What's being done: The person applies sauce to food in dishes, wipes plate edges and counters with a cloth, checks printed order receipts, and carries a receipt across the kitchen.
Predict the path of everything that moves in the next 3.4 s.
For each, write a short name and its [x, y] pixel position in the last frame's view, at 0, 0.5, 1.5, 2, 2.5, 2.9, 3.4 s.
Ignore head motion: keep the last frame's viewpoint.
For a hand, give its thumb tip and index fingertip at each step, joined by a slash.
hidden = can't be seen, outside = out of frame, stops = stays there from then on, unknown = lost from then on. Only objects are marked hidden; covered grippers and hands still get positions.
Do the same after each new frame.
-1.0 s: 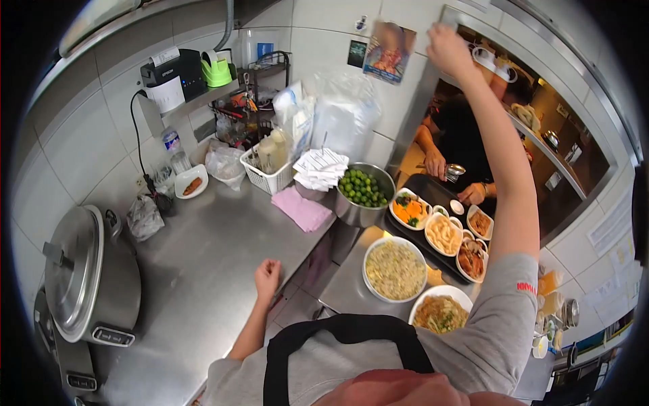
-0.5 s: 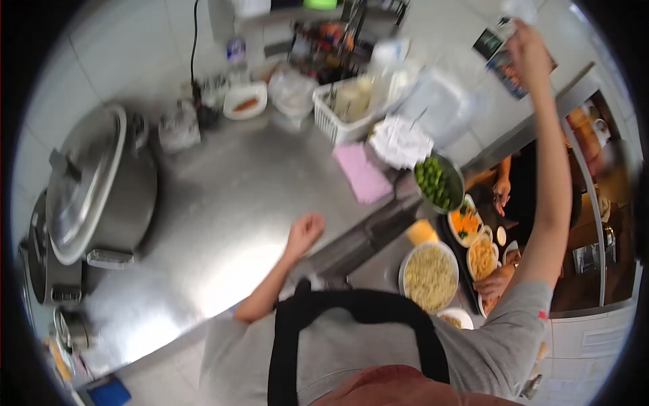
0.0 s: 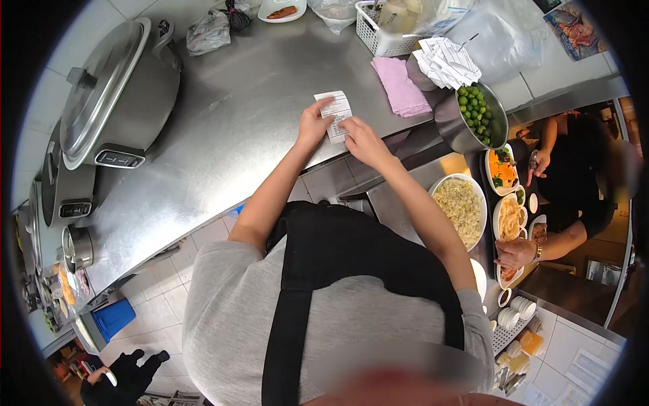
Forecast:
left hand: [334, 119]/[328, 97] [332, 134]/[327, 107] unknown
right hand: [350, 136]/[344, 127] [344, 133]/[331, 123] unknown

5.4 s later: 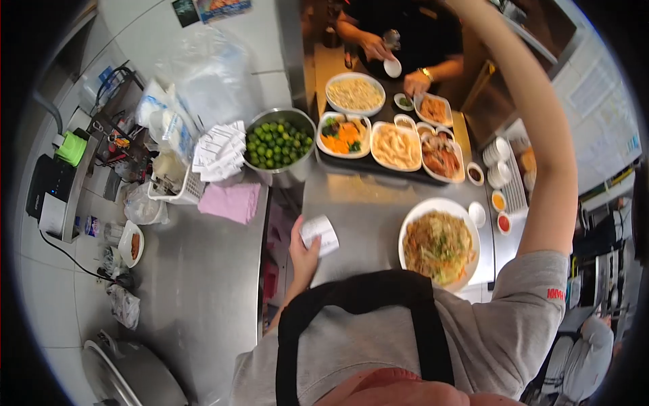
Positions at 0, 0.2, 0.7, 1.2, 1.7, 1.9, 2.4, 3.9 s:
white printed order receipt: [319, 234] [319, 236] [368, 264] [333, 263] [445, 223] [470, 257] [506, 344] outside
large white plate of stir-fried noodles: [439, 245] [439, 245] [452, 252] [410, 238] [398, 239] [398, 239] [398, 239] hidden
left hand: [319, 238]/[312, 221] [318, 238]/[315, 227] [363, 258]/[367, 255] [327, 266]/[328, 254] [440, 247]/[445, 213] [461, 272]/[474, 249] [504, 344]/[517, 336] outside
right hand: outside [481, 139]/[480, 128] [485, 268]/[483, 257] [446, 252]/[448, 236] [484, 305]/[480, 295] [475, 331]/[473, 322] [503, 359]/[514, 347] outside

